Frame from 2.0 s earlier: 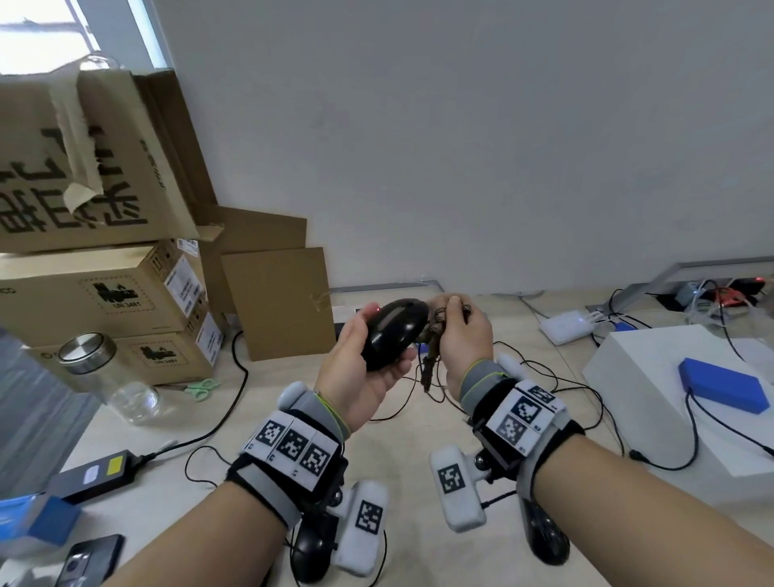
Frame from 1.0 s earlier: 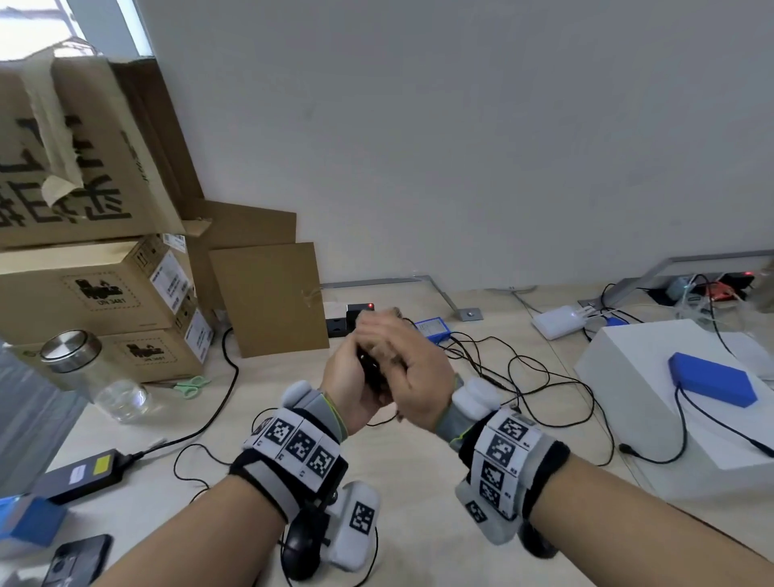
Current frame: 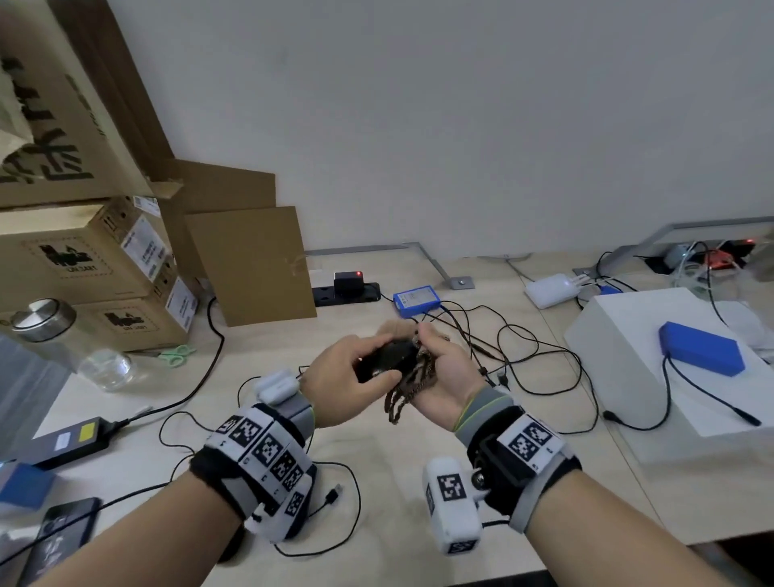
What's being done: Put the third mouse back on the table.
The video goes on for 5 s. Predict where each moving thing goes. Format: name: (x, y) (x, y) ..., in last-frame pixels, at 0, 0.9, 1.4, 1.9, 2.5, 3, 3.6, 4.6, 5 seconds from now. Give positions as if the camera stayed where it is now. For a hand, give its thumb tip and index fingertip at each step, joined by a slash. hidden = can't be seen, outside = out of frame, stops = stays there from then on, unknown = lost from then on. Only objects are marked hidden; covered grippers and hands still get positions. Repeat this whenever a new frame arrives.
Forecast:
glossy black wired mouse: (387, 359) (420, 496) (407, 527) (397, 515) stops
brown cloth: (412, 367) (438, 383) (435, 369) (436, 360) (426, 306) (440, 289) (442, 298) (440, 296) (433, 297)
left hand: (398, 371)/(409, 338) (419, 515)/(408, 483) (429, 496)/(393, 472) (423, 388)/(421, 391) (394, 397)/(387, 402) (383, 427)/(377, 408) (443, 308)/(424, 300) (424, 358)/(413, 351) (410, 328)/(394, 344)
right hand: (422, 326)/(391, 328) (434, 361)/(433, 379) (429, 335)/(424, 357) (434, 329)/(430, 343) (437, 280)/(425, 293) (454, 262)/(438, 274) (453, 277)/(436, 293) (444, 267)/(435, 283) (439, 271)/(425, 288)

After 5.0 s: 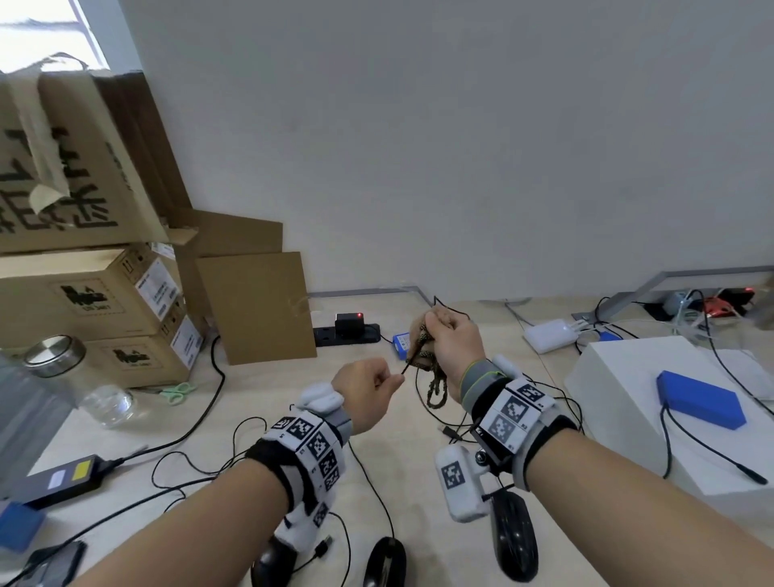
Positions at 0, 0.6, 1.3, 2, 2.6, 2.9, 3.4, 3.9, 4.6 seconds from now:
brown cloth: (423, 343) (425, 339) (426, 340) (428, 341) (429, 333) (435, 330) (433, 325) (426, 343) (426, 350)
left hand: (402, 373)/(386, 388) (362, 466)/(355, 445) (343, 453)/(345, 447) (421, 402)/(400, 406) (417, 352)/(416, 359) (406, 358)/(390, 380) (399, 439)/(388, 428) (402, 327)/(402, 337) (420, 338)/(413, 360)
right hand: (430, 318)/(416, 334) (432, 309)/(419, 326) (428, 316)/(421, 331) (435, 315)/(428, 326) (428, 304)/(420, 322) (435, 305)/(428, 320) (440, 301)/(432, 318) (428, 308)/(423, 322) (423, 318)/(425, 326)

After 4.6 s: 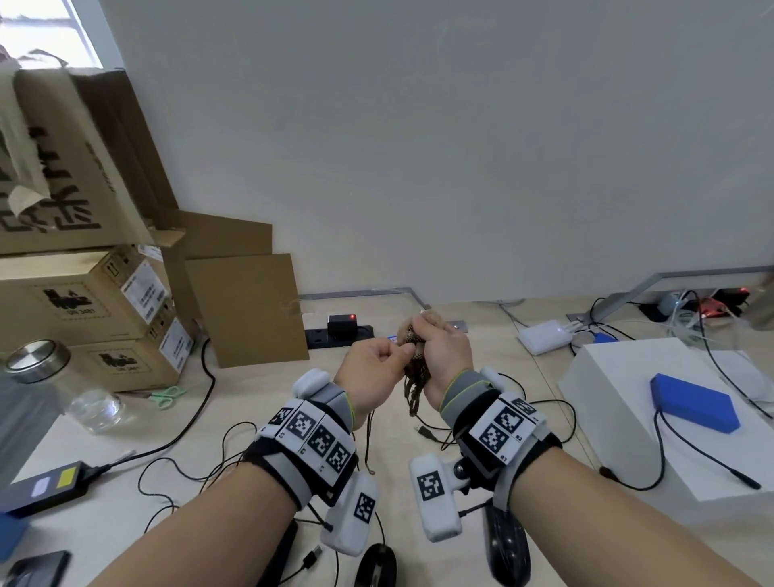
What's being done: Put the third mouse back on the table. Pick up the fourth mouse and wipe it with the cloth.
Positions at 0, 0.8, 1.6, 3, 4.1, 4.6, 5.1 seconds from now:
glossy black wired mouse: (377, 569) (377, 569) (377, 569) (377, 569) (368, 550) (324, 533) (324, 533)
brown cloth: (415, 356) (418, 362) (398, 383) (391, 406) (424, 491) (505, 457) hidden
left hand: (409, 343)/(402, 367) (370, 358)/(371, 369) (389, 377)/(387, 375) (385, 401)/(380, 418) (389, 577)/(378, 530) (418, 551)/(399, 487) (462, 534)/(448, 508)
right hand: (412, 323)/(414, 332) (440, 334)/(415, 339) (393, 355)/(389, 365) (392, 380)/(387, 385) (420, 473)/(429, 480) (490, 460)/(504, 464) (482, 534)/(517, 504)

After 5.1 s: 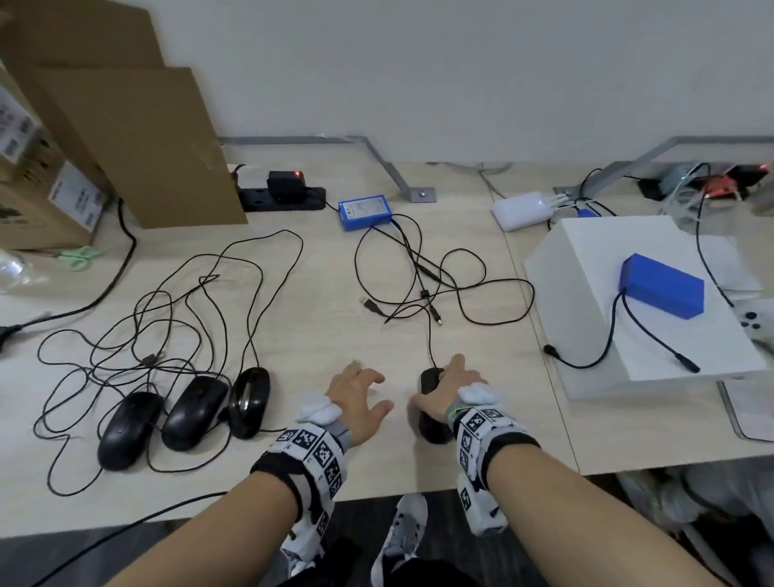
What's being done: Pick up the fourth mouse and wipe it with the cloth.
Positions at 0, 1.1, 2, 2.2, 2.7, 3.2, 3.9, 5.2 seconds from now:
black wired mouse: (434, 405) (257, 265) (257, 260) (251, 255) (272, 274) (261, 272) (246, 265) (242, 247)
brown cloth: hidden (255, 284) (345, 189) (273, 202) (314, 218) (303, 239) (290, 237) (282, 265)
left hand: (391, 399)/(382, 376) (263, 255)/(289, 263) (259, 234)/(310, 258) (262, 227)/(299, 233) (274, 237)/(319, 269) (271, 233)/(306, 257) (261, 220)/(297, 245) (290, 260)/(292, 252)
right hand: (411, 399)/(452, 375) (267, 314)/(250, 289) (332, 201)/(345, 173) (279, 243)/(269, 208) (292, 210)/(289, 200) (288, 200)/(281, 193) (280, 216)/(265, 212) (271, 234)/(258, 221)

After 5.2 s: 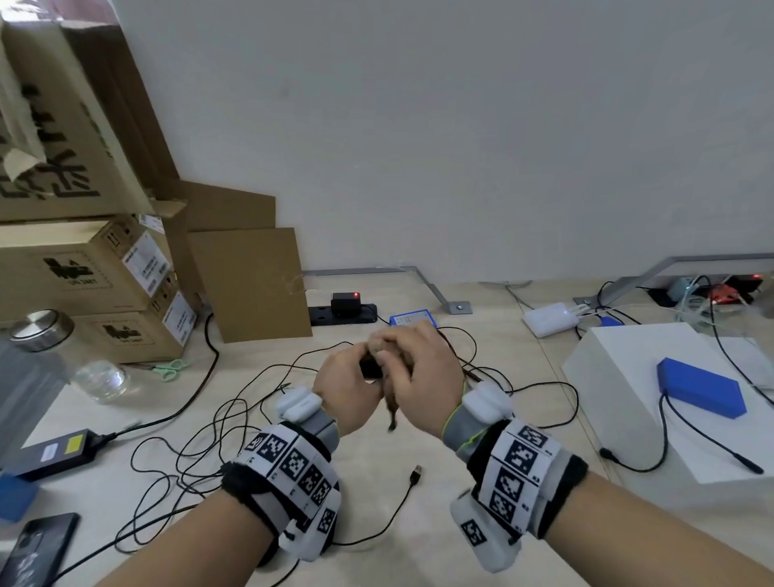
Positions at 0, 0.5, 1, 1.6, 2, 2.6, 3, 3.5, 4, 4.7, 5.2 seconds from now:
black wired mouse: (371, 366) (373, 339) (373, 340) (384, 318) (391, 312) (390, 311) (394, 315) (394, 315) (396, 318) (385, 313) (380, 312)
brown cloth: (392, 378) (416, 349) (398, 369) (415, 334) (417, 338) (414, 340) (419, 345) (415, 348) (419, 351) (372, 334) (360, 329)
left hand: (388, 372)/(390, 366) (366, 328)/(375, 322) (375, 342)/(378, 328) (389, 334)/(379, 308) (400, 333)/(388, 306) (400, 331)/(384, 304) (401, 336)/(389, 306) (402, 338)/(389, 308) (402, 339)/(392, 312) (335, 295)/(402, 314) (323, 292)/(391, 309)
right hand: (384, 354)/(374, 344) (414, 329)/(407, 313) (394, 351)/(381, 343) (418, 312)/(417, 299) (421, 313)/(419, 325) (409, 321)/(400, 321) (416, 316)/(406, 315) (414, 323)/(397, 314) (417, 318)/(404, 309) (378, 369)/(366, 353) (372, 356)/(353, 338)

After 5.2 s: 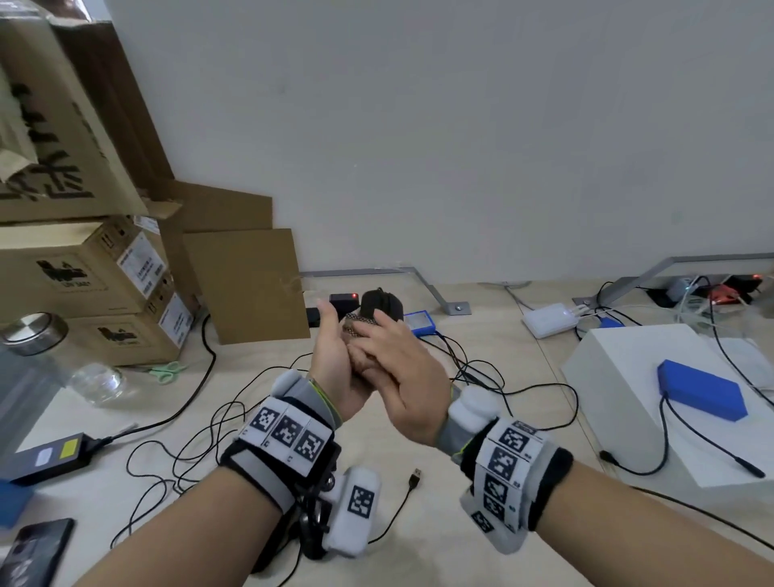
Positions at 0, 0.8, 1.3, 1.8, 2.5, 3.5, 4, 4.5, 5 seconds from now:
black wired mouse: (379, 316) (370, 342) (371, 341) (381, 355) (371, 334) (380, 350) (376, 338) (381, 319) (395, 351)
brown cloth: (358, 334) (385, 332) (383, 329) (381, 307) (375, 343) (399, 324) (448, 296) (379, 342) (413, 310)
left hand: (320, 296)/(390, 313) (357, 312)/(384, 314) (358, 310)/(389, 311) (344, 295)/(402, 311) (333, 290)/(405, 305) (400, 361)/(395, 343) (357, 323)/(368, 322) (366, 311)/(393, 316) (406, 323)/(398, 325)
right hand: (370, 362)/(350, 343) (376, 347)/(376, 325) (378, 349)/(373, 333) (391, 323)/(372, 309) (372, 356)/(368, 327) (411, 323)/(399, 327) (461, 289)/(455, 271) (389, 361)/(371, 331) (428, 299)/(419, 283)

